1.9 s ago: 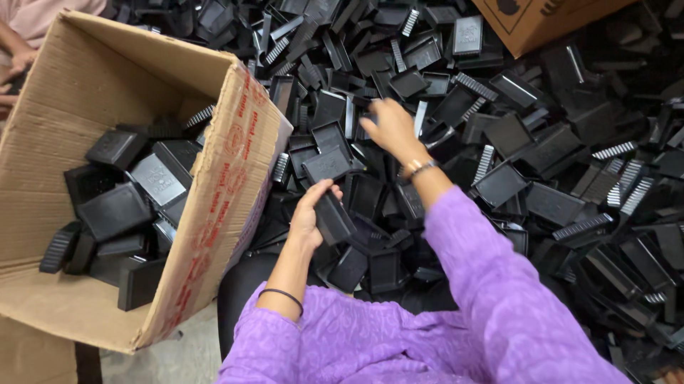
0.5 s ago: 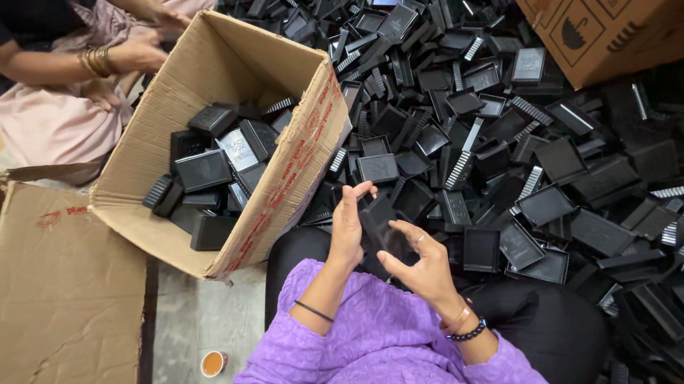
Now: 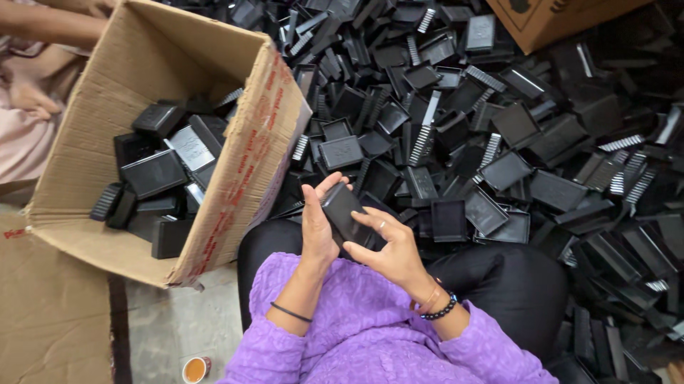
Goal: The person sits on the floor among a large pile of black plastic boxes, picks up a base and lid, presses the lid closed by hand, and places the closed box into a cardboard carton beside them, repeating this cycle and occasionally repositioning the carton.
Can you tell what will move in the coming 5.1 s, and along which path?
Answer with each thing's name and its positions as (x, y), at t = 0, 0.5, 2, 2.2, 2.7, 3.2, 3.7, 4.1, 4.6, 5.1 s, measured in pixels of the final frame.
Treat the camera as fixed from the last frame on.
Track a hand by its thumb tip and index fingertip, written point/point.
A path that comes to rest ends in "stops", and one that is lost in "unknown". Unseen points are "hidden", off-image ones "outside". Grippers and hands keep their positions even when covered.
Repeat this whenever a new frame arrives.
black plastic box: hidden hidden (345, 185) (335, 198) (325, 207) (206, 125) stops
black plastic box: hidden hidden hidden hidden hidden (365, 176) (330, 200) (344, 205) (350, 204) (357, 192)
left hand: (311, 188)/(339, 173) (346, 213)/(349, 178) (310, 168)/(334, 162) (295, 173)/(329, 172) (285, 180)/(285, 185) (305, 182)/(283, 171) (323, 169)/(327, 163) (332, 171)/(341, 170) (327, 167)/(351, 171) (322, 168)/(352, 166)
right hand: (349, 247)/(357, 212) (352, 232)/(352, 214) (340, 199)/(347, 176) (332, 223)/(338, 190) (346, 233)/(348, 208) (381, 183)/(382, 169) (383, 160)/(390, 157) (395, 145)/(406, 126) (398, 149)/(408, 130) (343, 193)/(358, 173)

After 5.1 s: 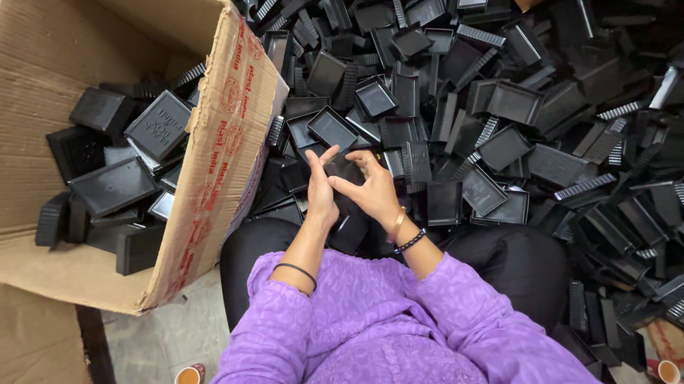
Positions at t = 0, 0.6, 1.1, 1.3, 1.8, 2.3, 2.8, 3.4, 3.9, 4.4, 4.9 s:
black plastic box: (344, 176) (347, 179) (342, 193) (332, 183) (109, 109) (82, 112) stops
black plastic box: hidden hidden hidden hidden hidden (368, 192) (358, 195) (357, 207) (356, 191) (338, 190) (150, 147)
left hand: (306, 154)/(338, 148) (308, 154)/(342, 147) (325, 163)/(333, 148) (332, 172)/(326, 145) (164, 145)/(129, 149) (341, 158)/(348, 163) (349, 170)/(347, 159) (339, 167)/(347, 162) (322, 165)/(342, 149) (336, 177)/(327, 145) (254, 131)/(219, 101)
right hand: (332, 182)/(347, 159) (336, 187)/(351, 162) (336, 183)/(339, 164) (349, 191)/(350, 172) (374, 141)/(387, 134) (362, 214)/(363, 206) (446, 150)/(456, 141) (371, 187)/(379, 176) (341, 213)/(354, 191) (347, 200)/(345, 185) (409, 121)/(412, 108)

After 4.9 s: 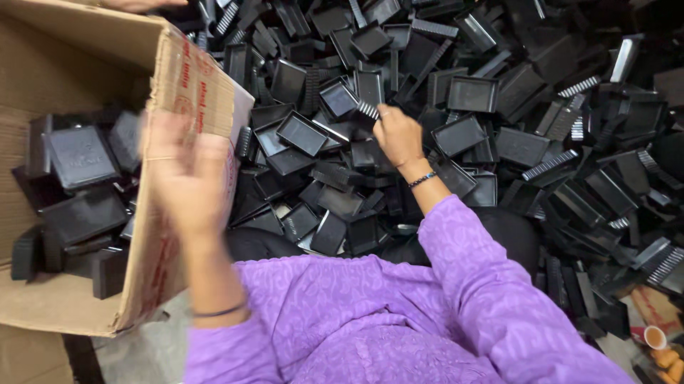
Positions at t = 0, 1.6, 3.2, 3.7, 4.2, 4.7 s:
black plastic box: (369, 111) (325, 183) hidden hidden hidden hidden
black plastic box: hidden hidden hidden hidden (349, 191) (330, 204)
left hand: (215, 144)/(176, 119) (277, 153)/(315, 145) (278, 164)/(270, 156) (300, 167)/(296, 161) (356, 189)/(349, 167) (318, 167)/(327, 167)
right hand: (377, 119)/(378, 106) (326, 201)/(333, 174) outside (401, 270)/(410, 233) (361, 210)/(365, 206) (411, 157)/(415, 145)

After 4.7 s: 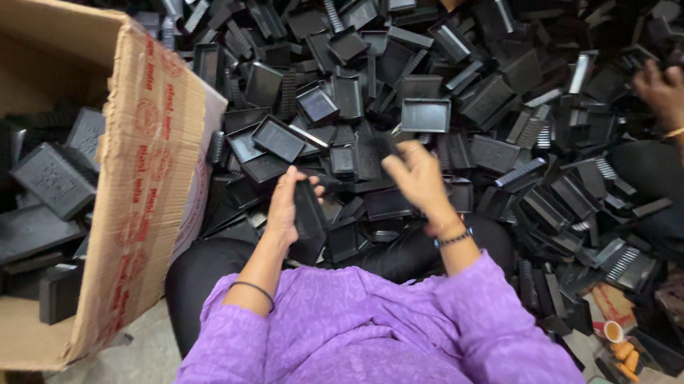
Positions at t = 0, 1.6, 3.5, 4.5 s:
black plastic box: (308, 211) outside hidden hidden
left hand: (295, 173)/(305, 173) (26, 109)/outside (332, 146)/(339, 145) (329, 173)/(337, 173)
right hand: (389, 164)/(393, 151) (349, 172)/(374, 147) (318, 99)/(327, 86) (374, 173)/(369, 157)

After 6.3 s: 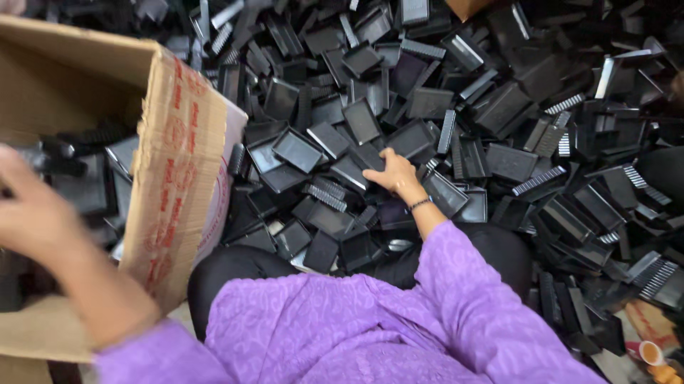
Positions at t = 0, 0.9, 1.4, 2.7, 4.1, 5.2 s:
black plastic box: hidden (301, 203) (314, 193) (271, 192) hidden hidden
black plastic lid: hidden (328, 151) (319, 188) (273, 190) hidden hidden
bunch of black plastic box parts: hidden hidden hidden hidden (258, 29) (382, 184)
right hand: (365, 171)/(381, 153) (338, 146)/(344, 136) (313, 206)/(322, 175) (302, 203)/(302, 186) (271, 48)/(281, 32) (397, 203)/(386, 163)

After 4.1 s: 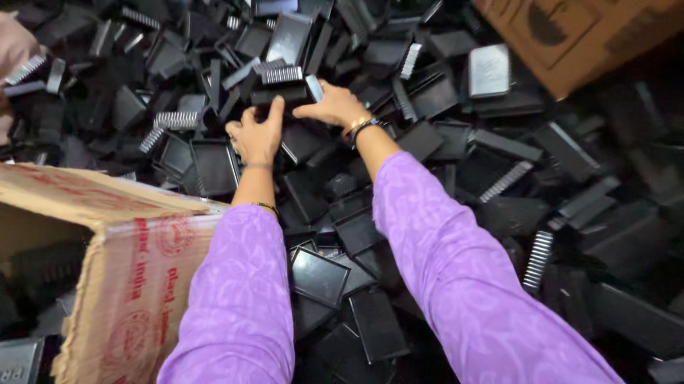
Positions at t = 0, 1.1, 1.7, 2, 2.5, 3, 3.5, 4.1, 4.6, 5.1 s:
bunch of black plastic box parts: (284, 91) (439, 323) hidden hidden hidden hidden hidden hidden hidden hidden
bunch of black plastic box parts: hidden hidden (333, 125) (326, 115) (349, 162) (417, 261) (438, 343) hidden hidden hidden
bunch of black plastic box parts: hidden hidden hidden hidden hidden hidden hidden hidden (346, 205) (425, 327)
left hand: (285, 99)/(257, 106) (428, 358)/(419, 311) (326, 136)/(282, 134) (313, 109)/(290, 119) (331, 151)/(338, 157) (417, 290)/(404, 247) outside/(387, 361) (369, 321)/(351, 292) (340, 245)/(342, 211) (383, 356)/(390, 309)
right hand: (298, 114)/(312, 91) (460, 355)/(444, 288) (356, 141)/(383, 137) (342, 115)/(363, 98) (378, 163)/(374, 168) (458, 293)/(437, 250) outside (380, 240)/(394, 213) (339, 219)/(339, 177) (453, 301)/(446, 285)

